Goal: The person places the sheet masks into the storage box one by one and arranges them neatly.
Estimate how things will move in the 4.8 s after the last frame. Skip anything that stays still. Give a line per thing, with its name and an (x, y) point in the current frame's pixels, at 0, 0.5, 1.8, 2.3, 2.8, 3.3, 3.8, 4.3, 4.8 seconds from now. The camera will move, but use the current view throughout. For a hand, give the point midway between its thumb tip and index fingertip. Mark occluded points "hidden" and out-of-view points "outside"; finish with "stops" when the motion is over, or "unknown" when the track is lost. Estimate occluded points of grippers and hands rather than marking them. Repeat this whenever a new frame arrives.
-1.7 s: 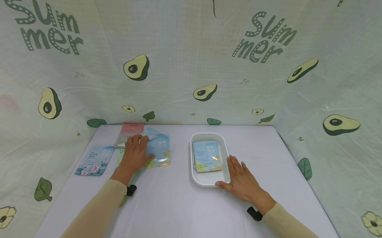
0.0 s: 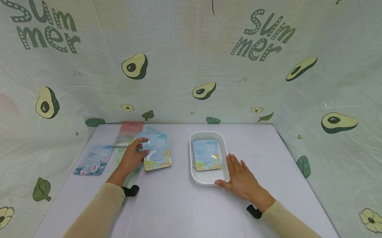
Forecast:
blue sheet mask with yellow flowers: (156, 152) (164, 148) (208, 148) (209, 150) (209, 152) (204, 153) stops
left hand: (147, 146) (155, 142) (202, 140) (205, 142) (204, 143) (192, 141) (171, 144) (142, 146) (150, 157)

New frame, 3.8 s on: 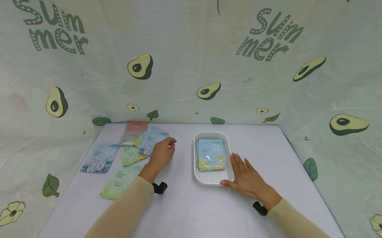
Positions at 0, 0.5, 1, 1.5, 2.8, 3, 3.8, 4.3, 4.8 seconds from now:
blue sheet mask with pink lotus flowers: (153, 143) (153, 143) (157, 146) (161, 156) (157, 150) (157, 151) (154, 151) (158, 150) (170, 146)
left hand: (175, 144) (147, 146) (155, 157) (156, 158) (151, 149) (150, 149) (147, 146) (149, 145) (164, 140)

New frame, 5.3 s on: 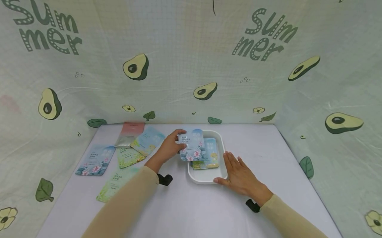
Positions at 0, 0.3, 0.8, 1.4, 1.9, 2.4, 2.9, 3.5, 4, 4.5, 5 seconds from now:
blue sheet mask with pink lotus flowers: (192, 145) (202, 148) (205, 151) stops
blue sheet mask with yellow flowers: (147, 141) (147, 141) (147, 141) (147, 141) (147, 141) (146, 142) (149, 147) (153, 159) (154, 159) stops
left hand: (187, 139) (197, 142) (202, 144) (197, 141) (170, 140) (142, 147) (155, 160) (151, 159) (150, 156) (152, 157) (154, 151)

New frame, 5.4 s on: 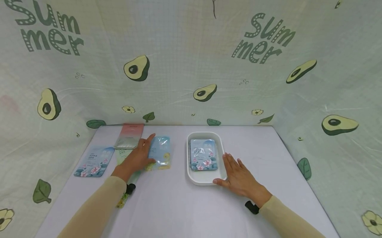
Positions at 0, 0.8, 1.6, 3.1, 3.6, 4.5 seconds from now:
blue sheet mask with yellow flowers: (158, 153) (154, 153) (156, 149) (205, 150) (206, 152) (204, 154)
left hand: (154, 148) (150, 151) (150, 146) (202, 146) (201, 147) (135, 145)

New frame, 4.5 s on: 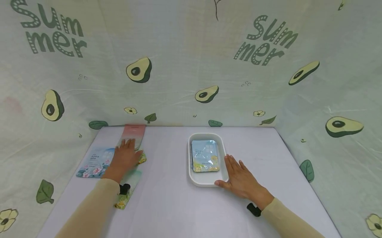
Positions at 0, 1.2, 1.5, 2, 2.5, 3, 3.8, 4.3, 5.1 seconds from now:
pink and silver sheet mask: (131, 137) (156, 157) (157, 160) (157, 160) (158, 161) (159, 161) (157, 155) (166, 150) (201, 151)
left hand: (137, 146) (160, 178) (152, 164) (154, 157) (155, 159) (157, 155) (151, 153) (160, 149) (199, 150)

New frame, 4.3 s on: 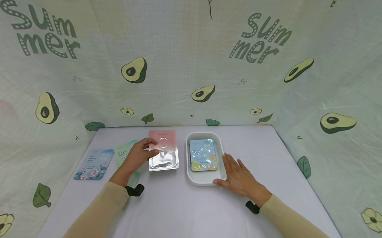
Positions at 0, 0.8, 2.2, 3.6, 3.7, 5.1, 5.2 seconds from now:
pink and silver sheet mask: (163, 150) (199, 150) (202, 156) stops
green floral sheet mask: (125, 153) (125, 153) (125, 153) (153, 166) stops
left hand: (157, 149) (196, 150) (167, 150) (153, 180) (152, 180) (148, 164) (148, 163)

